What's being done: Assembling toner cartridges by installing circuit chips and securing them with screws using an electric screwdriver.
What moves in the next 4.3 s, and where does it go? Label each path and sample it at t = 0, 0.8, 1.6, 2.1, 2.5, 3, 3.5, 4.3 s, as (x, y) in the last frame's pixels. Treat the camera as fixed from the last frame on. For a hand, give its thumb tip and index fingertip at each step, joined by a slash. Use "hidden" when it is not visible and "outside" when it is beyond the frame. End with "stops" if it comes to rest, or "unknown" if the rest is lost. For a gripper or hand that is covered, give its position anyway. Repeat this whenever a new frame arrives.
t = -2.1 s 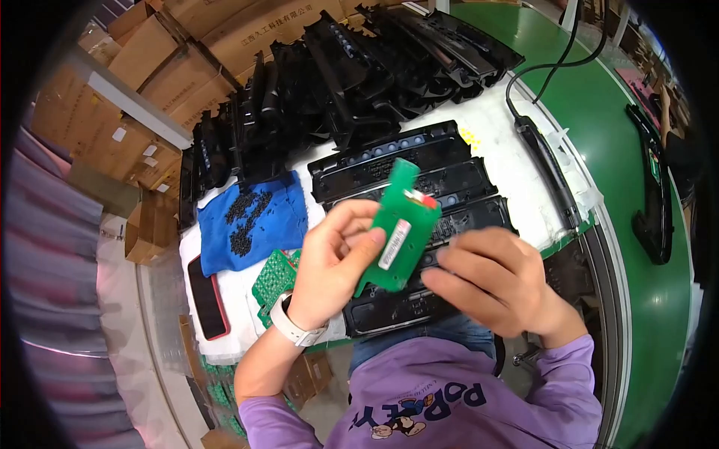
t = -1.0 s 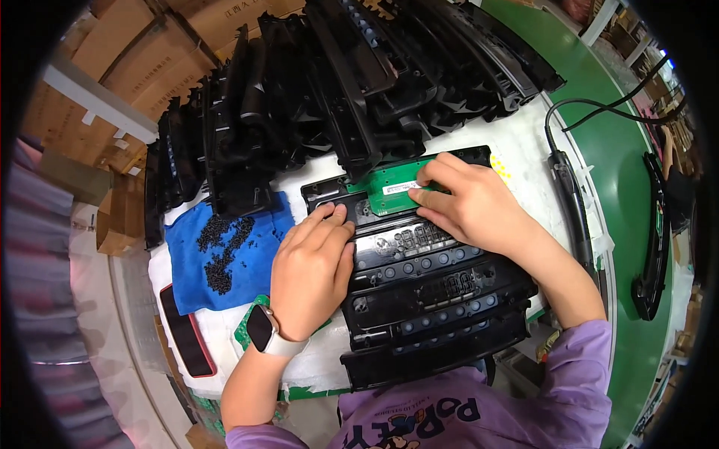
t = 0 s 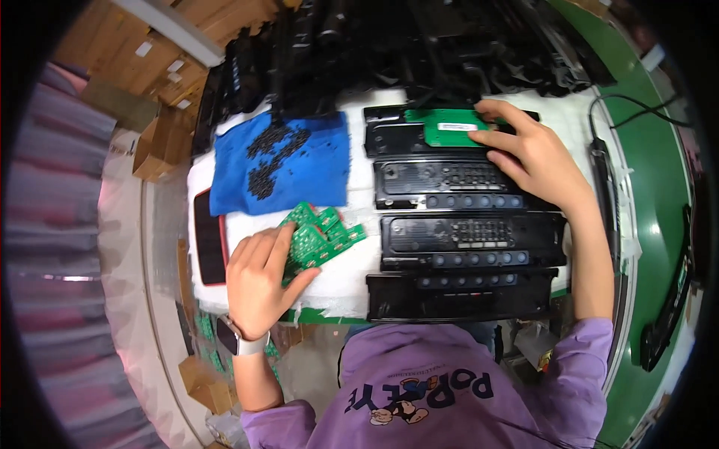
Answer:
green circuit board: (298, 230) (524, 203) (470, 191) (471, 190) (483, 188) stops
green circuit board: hidden hidden (290, 236) (291, 241) (255, 212) (475, 157) (480, 248) (480, 243)
left hand: (311, 270)/(291, 229) (499, 194)/(502, 173) (300, 271)/(279, 238) (290, 269)/(277, 244) (230, 235)/(231, 224) (408, 215)/(385, 170) (414, 281)/(417, 241) (329, 261)/(311, 237)
right hand: (500, 154)/(482, 136) (520, 184)/(486, 124) (480, 175)/(474, 164) (484, 185)/(479, 158) (489, 173)/(484, 147) (505, 179)/(507, 110) (489, 239)/(476, 220) (501, 242)/(501, 200)

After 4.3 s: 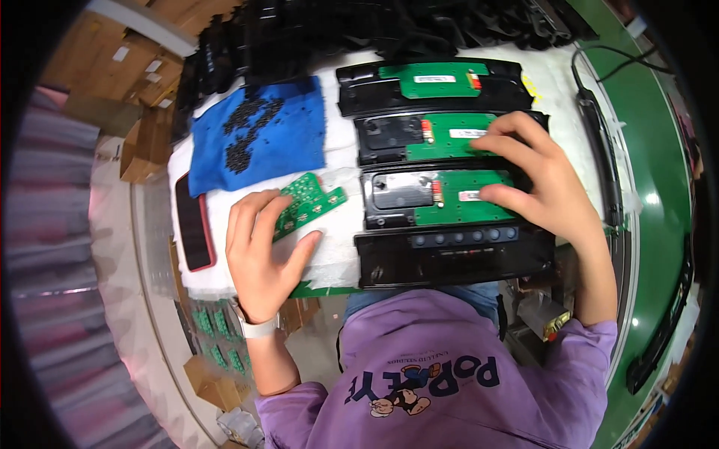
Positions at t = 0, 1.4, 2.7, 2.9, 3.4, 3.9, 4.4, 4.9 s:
green circuit board: (303, 204) (461, 255) (464, 251) (462, 247) (466, 254) stops
left hand: (310, 228)/(288, 204) (432, 294)/(416, 254) (416, 281)/(432, 255) (410, 280)/(428, 252) (291, 154)/(293, 143) (316, 147)/(315, 144) (311, 118)/(307, 117) (312, 116)/(311, 119)
right hand: (492, 193)/(487, 147) (482, 294)/(477, 276) (476, 283)/(478, 269) (473, 278)/(479, 262) (481, 290)/(491, 267) (507, 236)/(514, 220) (552, 209)/(560, 196) (592, 157)/(607, 141)

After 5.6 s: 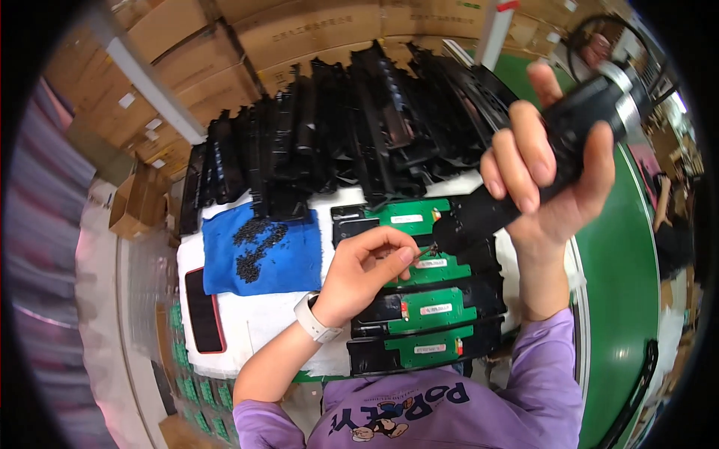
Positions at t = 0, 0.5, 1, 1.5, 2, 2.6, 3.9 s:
black electric screwdriver: (539, 163) (499, 160) (500, 131) (468, 132) (440, 126) (486, 172) (466, 206)
small black screw: (419, 254) (400, 258) hidden hidden hidden hidden hidden
left hand: (412, 253)/(415, 253) (392, 264)/(397, 256) (409, 273)/(402, 224) (403, 271)/(401, 231) (401, 267)/(399, 231) (277, 241)/(269, 234) (367, 271)/(378, 269)
right hand: (613, 132)/(522, 59) (558, 144)/(491, 110) (473, 120)/(460, 107) (429, 143)/(431, 126) (399, 140)/(413, 144) (484, 192)/(466, 151) (541, 186)/(488, 149)

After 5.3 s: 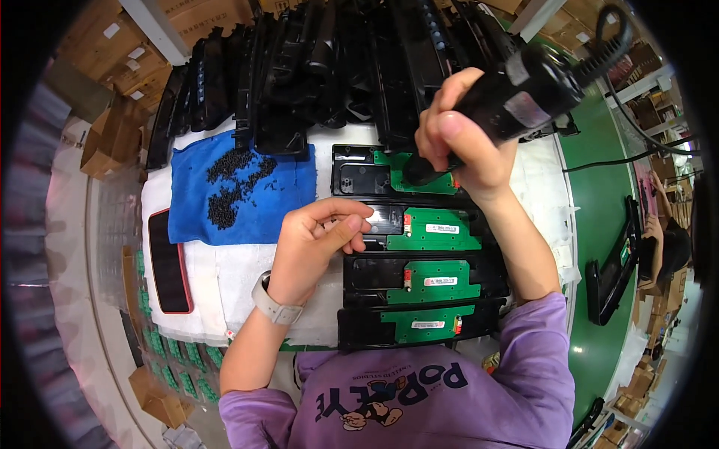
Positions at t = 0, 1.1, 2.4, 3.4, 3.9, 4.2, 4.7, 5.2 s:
black electric screwdriver: (494, 112) (551, 141) (532, 162) (523, 169) (527, 142) (527, 114) (510, 97) (449, 91)
left hand: (359, 218)/(370, 209) (355, 212)/(361, 202) (375, 241)/(372, 232) (373, 243)/(377, 235) (330, 198)/(347, 195) (322, 198)/(339, 193) (346, 210)/(355, 208) (329, 209)/(334, 217)
right hand: (438, 117)/(443, 100) (596, 132)/(546, 89) (596, 140)/(543, 100) (579, 142)/(535, 112) (572, 100)/(536, 85) (490, 105)/(483, 87) (446, 98)/(453, 95) (414, 118)/(430, 101)

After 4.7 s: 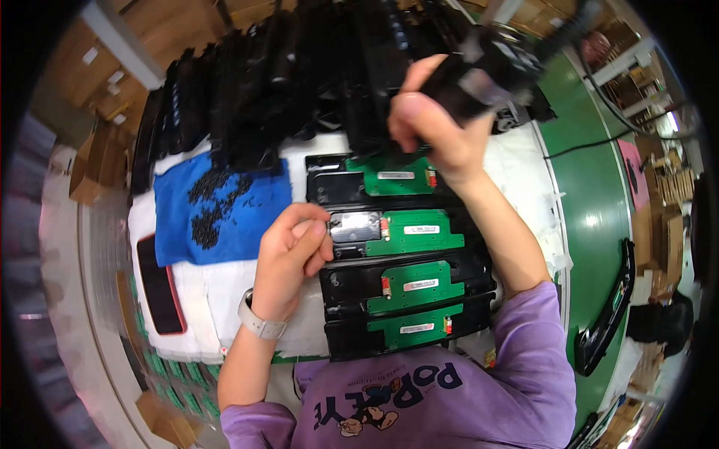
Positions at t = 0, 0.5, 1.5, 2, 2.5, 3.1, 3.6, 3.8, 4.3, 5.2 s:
black electric screwdriver: (466, 90) (403, 93) (478, 136) (485, 149) (484, 93) (472, 94) (471, 94) (470, 95) (437, 74) (531, 154)
left hand: (319, 222)/(328, 220) (302, 223)/(308, 230) (349, 263)/(344, 251) (339, 248)/(342, 233) (348, 183)/(326, 155) (350, 184)/(343, 160) (346, 184)/(343, 160) (346, 184)/(343, 160) (342, 183)/(338, 174) (333, 188)/(382, 189)
right hand: (399, 101)/(408, 96) (367, 125)/(385, 106) (454, 120)/(436, 130) (517, 122)/(454, 106) (440, 89)/(431, 74) (413, 102)/(415, 81) (412, 99)/(416, 81) (411, 98)/(417, 81) (382, 82)/(396, 93) (574, 157)/(500, 106)

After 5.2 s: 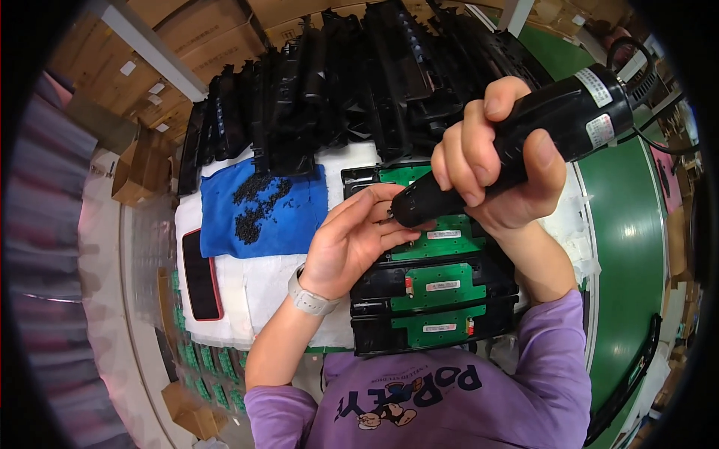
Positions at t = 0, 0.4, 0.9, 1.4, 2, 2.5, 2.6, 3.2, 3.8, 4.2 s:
black electric screwdriver: (519, 144) (528, 142) (513, 140) (427, 105) (424, 97) (378, 95) (383, 92) (509, 114) (516, 138) (529, 109)
small black screw: hidden (390, 214) (397, 227) hidden hidden hidden hidden hidden hidden hidden
left hand: (363, 186)/(407, 188) (383, 217)/(388, 216) (395, 238)/(397, 226) (266, 212)/(254, 206) (257, 204)/(253, 207) (281, 205)/(277, 205) (285, 206)/(283, 201) (355, 218)/(361, 206) (388, 237)/(385, 221) (324, 214)/(316, 196)
right hand: (560, 142)/(489, 103) (588, 129)/(526, 87) (550, 103)/(504, 81) (369, 131)/(376, 109) (365, 122)/(373, 102) (333, 122)/(352, 119) (337, 117)/(355, 118) (549, 94)/(483, 63) (546, 109)/(504, 87) (528, 76)/(500, 75)

